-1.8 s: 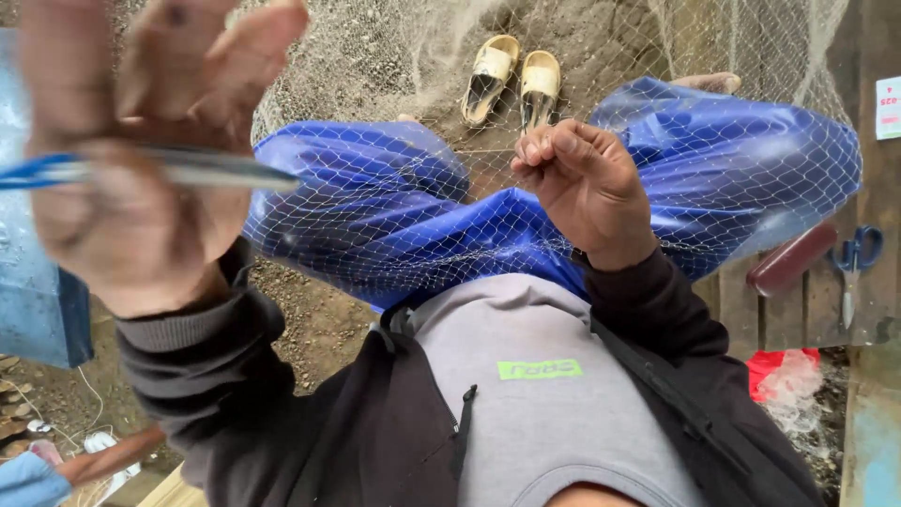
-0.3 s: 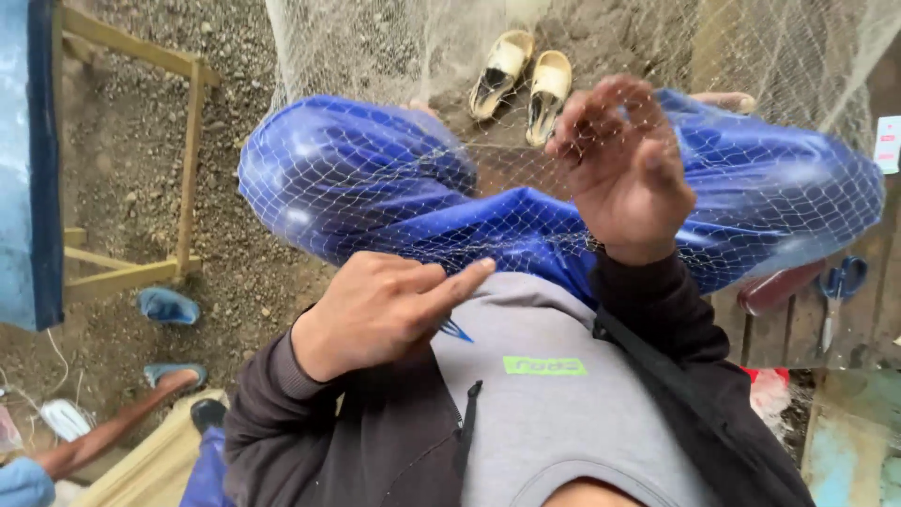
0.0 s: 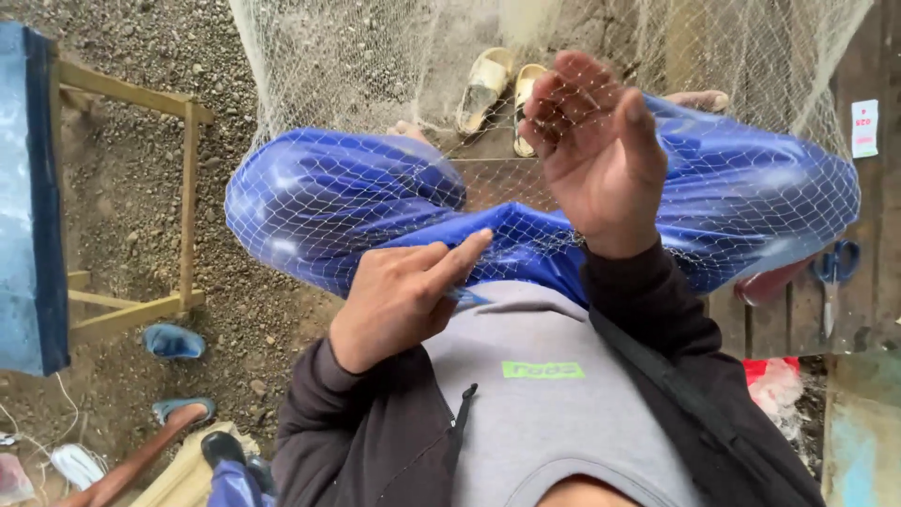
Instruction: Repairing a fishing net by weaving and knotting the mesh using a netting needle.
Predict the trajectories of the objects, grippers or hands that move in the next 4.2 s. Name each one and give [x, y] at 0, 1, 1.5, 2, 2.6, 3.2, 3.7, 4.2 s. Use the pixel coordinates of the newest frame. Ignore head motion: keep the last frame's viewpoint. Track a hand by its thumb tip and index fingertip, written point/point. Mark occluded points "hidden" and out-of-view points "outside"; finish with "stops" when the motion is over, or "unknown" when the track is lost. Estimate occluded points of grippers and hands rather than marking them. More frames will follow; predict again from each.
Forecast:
blue netting needle: [467, 297] [467, 185] [472, 190] [477, 196] [495, 180] [504, 187] [499, 194] [492, 193]
white mesh fishing net: [549, 148] [528, 169] [528, 175] [527, 178] [531, 172] stops
left hand: [440, 284]/[483, 235] [508, 163]/[512, 156] [511, 175]/[516, 171] [505, 183]/[507, 187] [514, 173]/[520, 157] [530, 172]/[529, 186] [527, 179]/[525, 193] [524, 184]/[522, 198]
right hand: [624, 105]/[564, 65] [544, 163]/[539, 155] [561, 164]/[556, 160] [550, 172]/[548, 178] [549, 173]/[552, 177] [579, 143]/[574, 149] [585, 142]/[575, 150] [594, 154]/[586, 160]

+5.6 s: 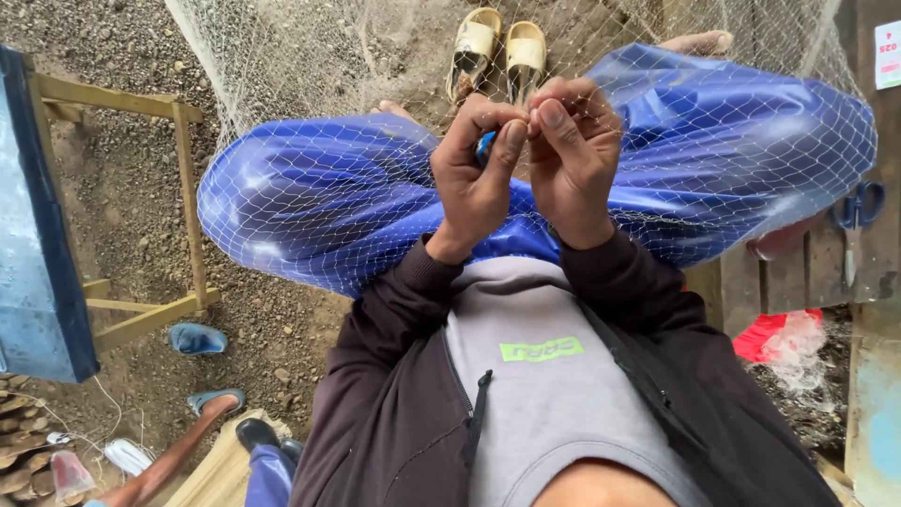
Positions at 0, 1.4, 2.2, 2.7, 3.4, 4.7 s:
blue netting needle: [484, 146] [448, 161] [450, 175] [452, 171] [446, 168] [432, 184]
white mesh fishing net: [529, 134] [494, 139] [494, 148] [497, 151] [491, 153] [479, 159]
left hand: [518, 126]/[524, 125] [481, 138]/[491, 136] [476, 150]/[486, 159] [479, 148]/[489, 152] [472, 145]/[479, 160] [455, 161]/[465, 166]
right hand: [546, 107]/[552, 103] [552, 114]/[535, 99] [516, 144]/[521, 150] [515, 143]/[520, 150] [509, 141]/[515, 144] [512, 152]/[517, 159]

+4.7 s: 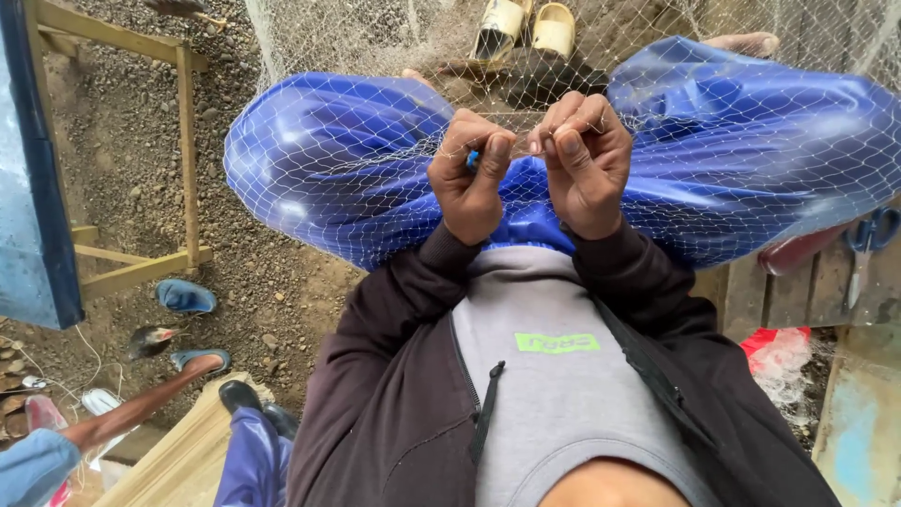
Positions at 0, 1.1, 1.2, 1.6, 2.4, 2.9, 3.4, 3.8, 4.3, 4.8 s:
blue netting needle: [473, 159] [481, 154] [489, 138] [515, 96] [521, 90] [508, 103] [508, 117] [511, 90] [503, 99] [490, 97]
white mesh fishing net: [527, 138] [529, 140] [532, 141] [547, 135] [555, 130] [554, 123] [553, 114] [564, 105] [563, 107] [555, 104]
left hand: [502, 137]/[509, 144] [510, 131]/[510, 149] [519, 120]/[523, 129] [555, 69]/[562, 61] [555, 101]/[549, 106] [549, 106]/[547, 111] [549, 108]/[548, 122] [566, 68]/[568, 64] [555, 77]/[567, 82] [542, 74]/[556, 74]
right hand: [563, 134]/[566, 142] [565, 133]/[567, 140] [568, 130]/[574, 138] [573, 128]/[576, 133] [572, 128]/[574, 135] [570, 122]/[572, 127] [581, 99]/[583, 105] [574, 100]/[577, 106] stops

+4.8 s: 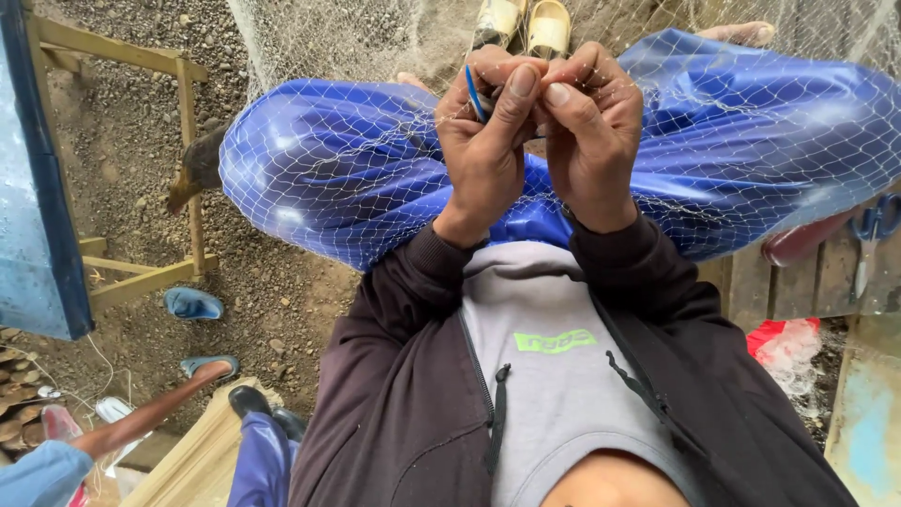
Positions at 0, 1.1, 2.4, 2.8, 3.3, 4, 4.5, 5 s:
blue netting needle: [476, 97] [477, 96] [487, 128] [480, 122] [475, 123] [488, 117] [519, 94] [499, 70]
white mesh fishing net: [542, 101] [541, 100] [534, 118] [534, 114] [534, 116] [539, 119] [553, 114] [550, 112]
left hand: [526, 73]/[541, 71] [523, 70]/[538, 66] [527, 112]/[532, 114] [521, 110]/[526, 109] [514, 108]/[519, 112] [527, 106]/[529, 110] [546, 79]/[548, 82] [549, 57]/[552, 57]
right hand: [560, 92]/[565, 96] [555, 85]/[561, 85] [540, 106]/[547, 112] [538, 102]/[541, 102] [563, 80]/[564, 87] [558, 89]/[556, 102] [561, 87]/[560, 99] [569, 78]/[571, 82]

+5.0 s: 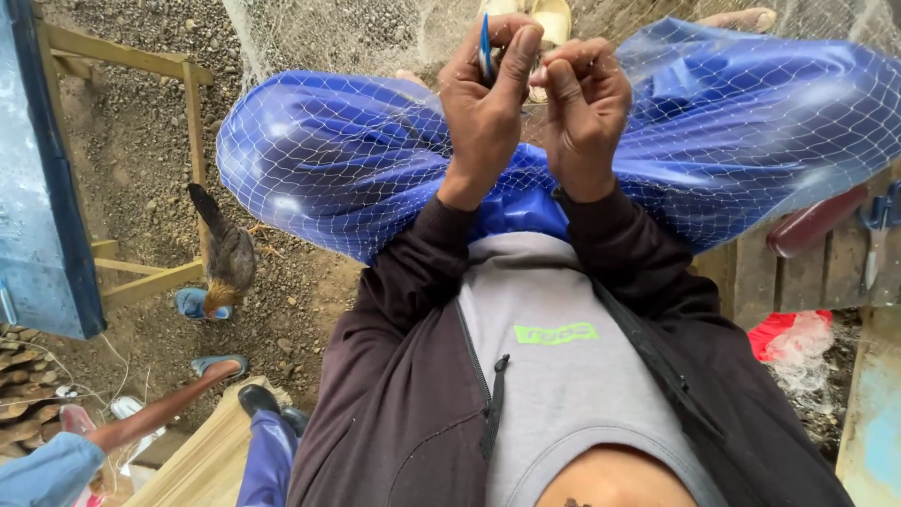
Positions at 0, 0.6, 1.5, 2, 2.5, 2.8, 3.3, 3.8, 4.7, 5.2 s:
blue netting needle: [486, 54] [485, 53] [483, 64] [483, 65] [486, 60] [484, 81] [494, 93] [499, 98] [504, 96] [501, 105]
left hand: [534, 39]/[538, 40] [525, 31]/[531, 40] [522, 43]/[528, 52] [524, 47]/[530, 52] [526, 38]/[531, 20] [535, 52]/[534, 31] [535, 72]/[539, 62] [533, 78]/[536, 78] [533, 78]/[535, 78] [532, 86]/[535, 83]
right hand: [557, 62]/[560, 66] [557, 54]/[557, 56] [558, 65]/[555, 61] [557, 65]/[551, 58] [566, 65]/[556, 59] [567, 74]/[557, 65] [567, 73]/[554, 62] [562, 74]/[547, 61] [562, 67]/[541, 51] [563, 71]/[540, 53]

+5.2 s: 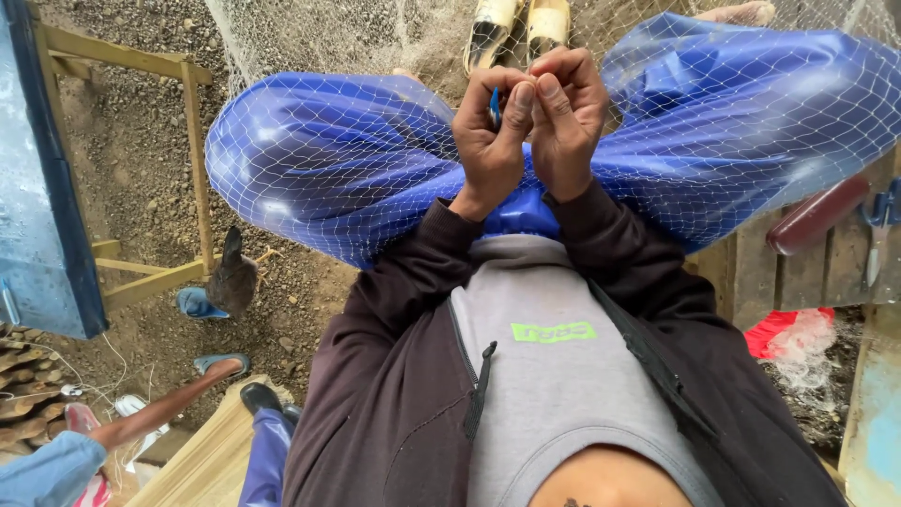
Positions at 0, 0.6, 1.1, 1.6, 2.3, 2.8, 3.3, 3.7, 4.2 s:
blue netting needle: [496, 108] [500, 108] [486, 119] [510, 217] [294, 296] [61, 395] [306, 228] [494, 99] [525, 140]
white mesh fishing net: [535, 99] [538, 100] [534, 99] [516, 133] [543, 113] [535, 110] [535, 110] [539, 99] [524, 113]
left hand: [526, 90]/[529, 86] [532, 92]/[535, 85] [518, 111]/[526, 98] [531, 190]/[531, 163] [311, 282]/[321, 297] [25, 428]/[76, 384] [460, 191]/[485, 172] [485, 107]/[496, 95] [529, 154]/[509, 123]
right hand: [557, 75]/[533, 56] [559, 78]/[532, 57] [567, 85]/[540, 63] [547, 101]/[539, 91] [570, 81]/[567, 82] [568, 78]/[576, 90] [556, 98]/[551, 104] [560, 97]/[553, 102] [545, 111]/[541, 116]

